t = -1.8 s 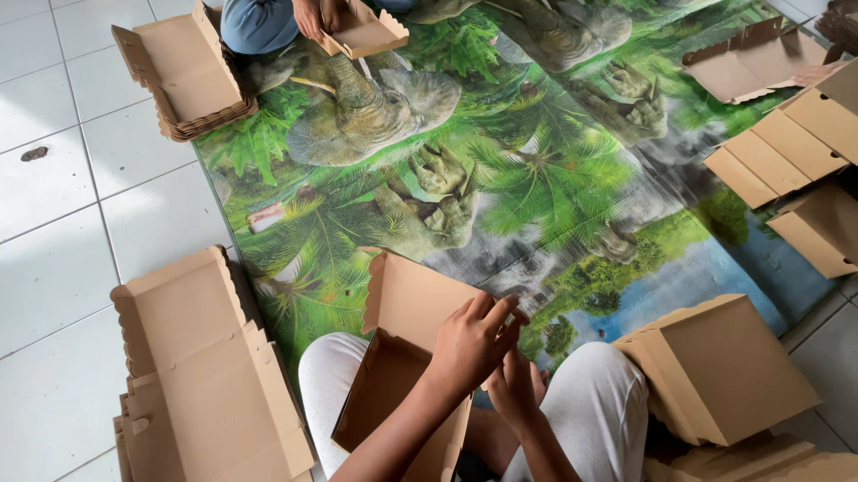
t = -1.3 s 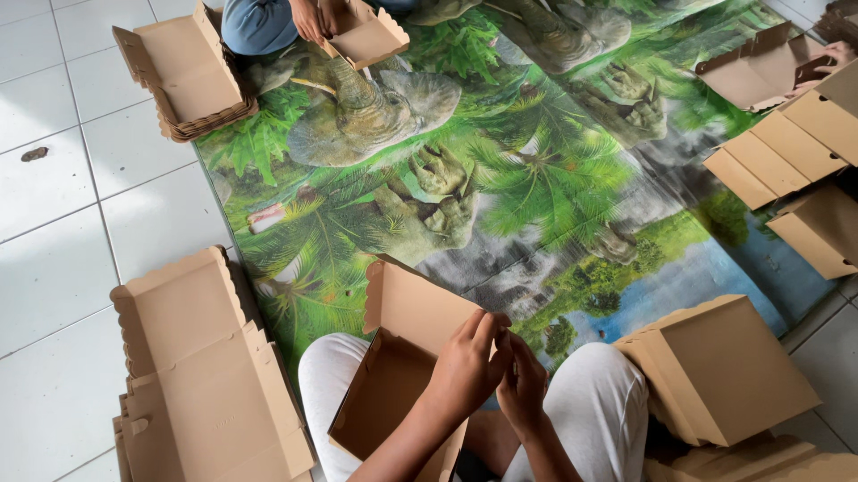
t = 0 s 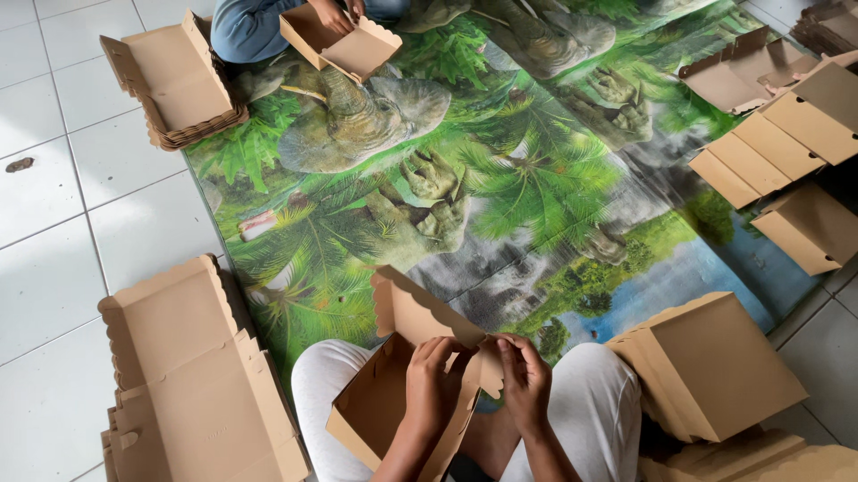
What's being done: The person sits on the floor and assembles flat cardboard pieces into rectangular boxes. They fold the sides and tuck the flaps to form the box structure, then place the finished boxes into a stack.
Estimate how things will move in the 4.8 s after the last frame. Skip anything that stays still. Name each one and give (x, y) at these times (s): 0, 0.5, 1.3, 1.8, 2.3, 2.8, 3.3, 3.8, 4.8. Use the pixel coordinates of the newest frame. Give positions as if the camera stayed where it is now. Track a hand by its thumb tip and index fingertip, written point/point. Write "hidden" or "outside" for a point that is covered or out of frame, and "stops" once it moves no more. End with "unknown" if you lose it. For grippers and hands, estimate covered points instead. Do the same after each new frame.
brown cardboard box: (409, 372) (422, 371) (424, 369) (422, 370) (425, 367) (428, 366) (430, 367) (434, 367) (440, 363)
left hand: (470, 352)/(470, 350) (470, 352)/(472, 352) (483, 350)/(478, 350) (487, 350)/(485, 352) (485, 355)/(481, 353) (485, 354)/(481, 354) (491, 351)/(487, 355) (494, 346)/(497, 344) (519, 331)/(517, 332)
right hand: (503, 346)/(495, 338) (494, 354)/(485, 340) (501, 349)/(499, 346) (504, 347)/(501, 347) (503, 348)/(499, 346) (499, 350)/(498, 351) (506, 348)/(505, 346) (504, 354)/(515, 334) (520, 338)/(528, 329)

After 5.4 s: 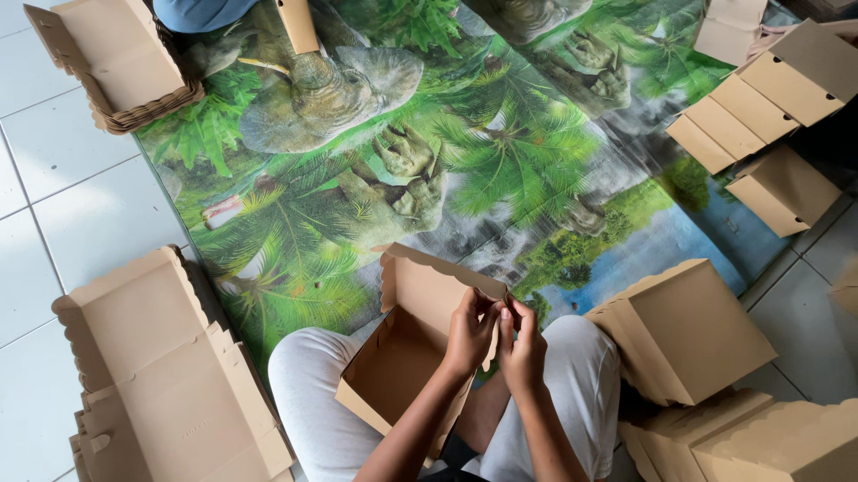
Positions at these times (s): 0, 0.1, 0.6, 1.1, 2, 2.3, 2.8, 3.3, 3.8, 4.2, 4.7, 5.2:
brown cardboard box: (418, 345) (420, 349) (454, 353) (449, 365) (431, 386) stops
left hand: (501, 307)/(498, 305) (503, 308)/(500, 296) (406, 327)/(398, 286) (400, 317)/(402, 295) (413, 319)/(415, 291) (404, 317)/(414, 307) (402, 315)/(403, 314) (409, 332)/(407, 325) (403, 334)/(403, 327) (403, 334)/(399, 330) (405, 343)/(406, 338) (407, 346)/(398, 347)
right hand: (508, 311)/(514, 299) (512, 308)/(517, 299) (538, 262)/(536, 257) (517, 262)/(515, 262) (416, 296)/(428, 314) (416, 309)/(416, 317) (420, 319)/(435, 333) (418, 331)/(419, 339) (417, 336)/(414, 337) (415, 340)/(404, 337) (418, 335)/(417, 333) (418, 342)/(415, 338)

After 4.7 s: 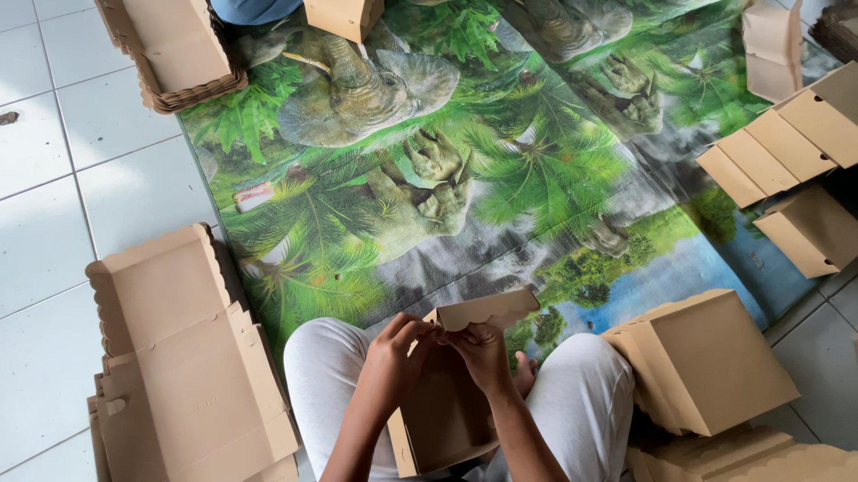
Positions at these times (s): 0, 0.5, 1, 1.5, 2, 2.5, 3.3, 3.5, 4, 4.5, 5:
brown cardboard box: (449, 382) (450, 384) (456, 390) (456, 389) (460, 390) (465, 381) (461, 286) stops
left hand: (433, 337)/(434, 333) (436, 340)/(426, 340) (421, 342)/(435, 308) (434, 349)/(446, 309) (427, 345)/(441, 298) (419, 337)/(435, 293) (415, 265)/(429, 225) (436, 332)/(420, 287) (417, 309)/(406, 294) (425, 309)/(407, 303) (429, 267)/(411, 249)
right hand: (443, 333)/(441, 331) (443, 339)/(440, 335) (438, 348)/(430, 340) (441, 347)/(439, 350) (437, 340)/(433, 334) (445, 345)/(440, 340) (525, 276)/(522, 252) (500, 323)/(510, 290) (493, 318)/(504, 308) (495, 316)/(501, 312) (495, 275)/(496, 278)

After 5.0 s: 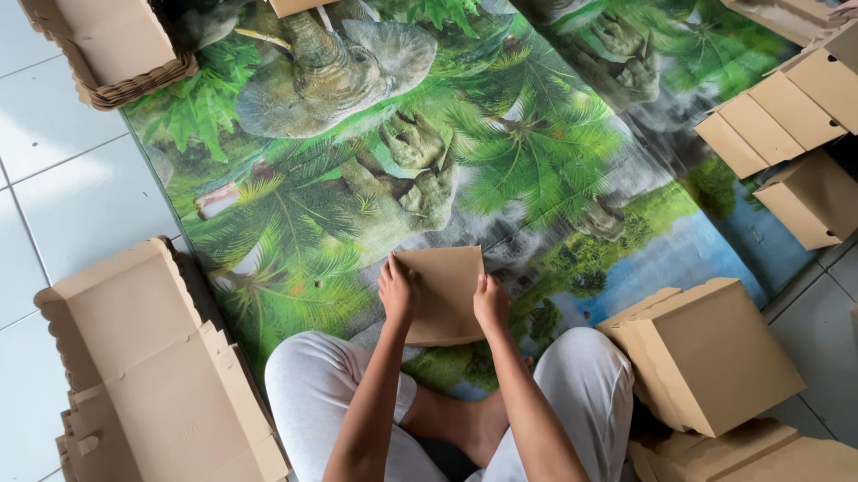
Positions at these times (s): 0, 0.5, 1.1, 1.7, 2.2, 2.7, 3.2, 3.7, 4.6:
brown cardboard box: (441, 295) (439, 292) (435, 293) (729, 336) (741, 368) stops
scalloped cardboard box blank: (155, 370) (155, 370) (155, 370) (155, 370) (155, 370) (155, 370) (117, 414) (139, 399) (374, 231)
left hand: (411, 272)/(390, 253) (397, 259)/(392, 250) (394, 302)/(390, 299) (676, 316)/(676, 295) (624, 353)/(610, 321) outside/(183, 474) (233, 403)/(215, 395) (176, 427)/(179, 415) (425, 340)/(419, 304)
right hand: (482, 276)/(483, 277) (482, 271)/(479, 278) (484, 321)/(485, 329) (736, 450)/(722, 435) (636, 428)/(649, 421) (311, 472)/(301, 460) (225, 441)/(223, 403) (214, 416)/(238, 402) (443, 366)/(433, 347)

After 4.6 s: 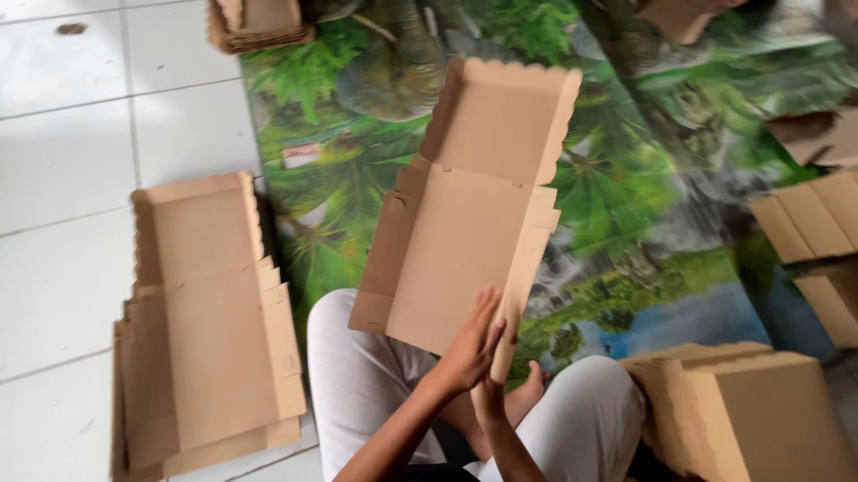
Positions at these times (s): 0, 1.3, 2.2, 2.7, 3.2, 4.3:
scalloped cardboard box blank: (469, 214) (524, 238) (525, 242) (523, 252) (521, 251) (533, 256)
left hand: (497, 319)/(494, 288) (472, 285)/(469, 258) (471, 316)/(459, 285) (448, 311)/(432, 286) (468, 354)/(451, 309) (453, 327)/(449, 319)
right hand: (490, 355)/(482, 337) (512, 292)/(525, 280) (502, 312)/(517, 296) (522, 343)/(534, 337) (495, 357)/(511, 331) (517, 353)/(521, 357)

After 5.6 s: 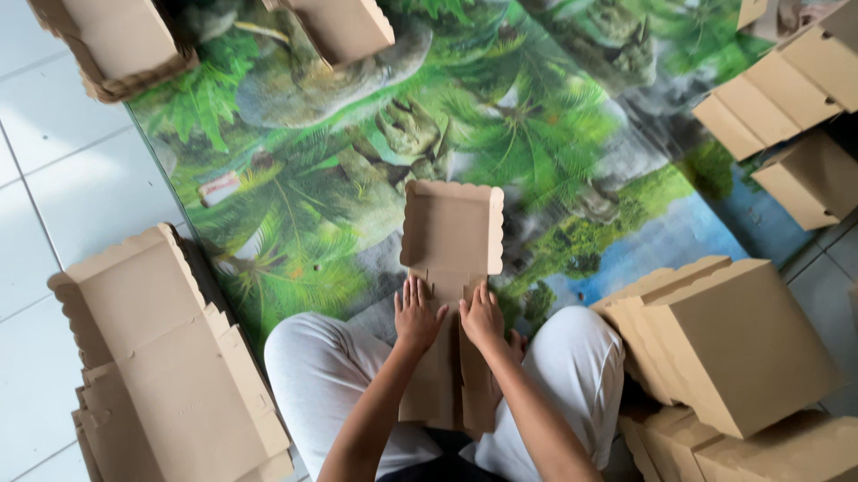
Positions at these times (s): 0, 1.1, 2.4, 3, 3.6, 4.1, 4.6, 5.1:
scalloped cardboard box blank: (450, 301) (449, 295) (449, 285) (449, 293) (446, 245) (445, 239) (446, 218) (443, 222)
left hand: (448, 304)/(419, 281) (430, 256)/(422, 232) (444, 197)/(427, 179) (431, 276)/(401, 259) (381, 290)/(377, 267) (403, 346)/(392, 333) (398, 279)/(395, 271) (394, 284)/(391, 288)
right hand: (464, 301)/(479, 289) (465, 256)/(473, 241) (469, 201)/(483, 187) (472, 283)/(486, 278) (504, 305)/(514, 278) (464, 357)/(485, 338) (485, 289)/(491, 294) (482, 294)/(497, 266)

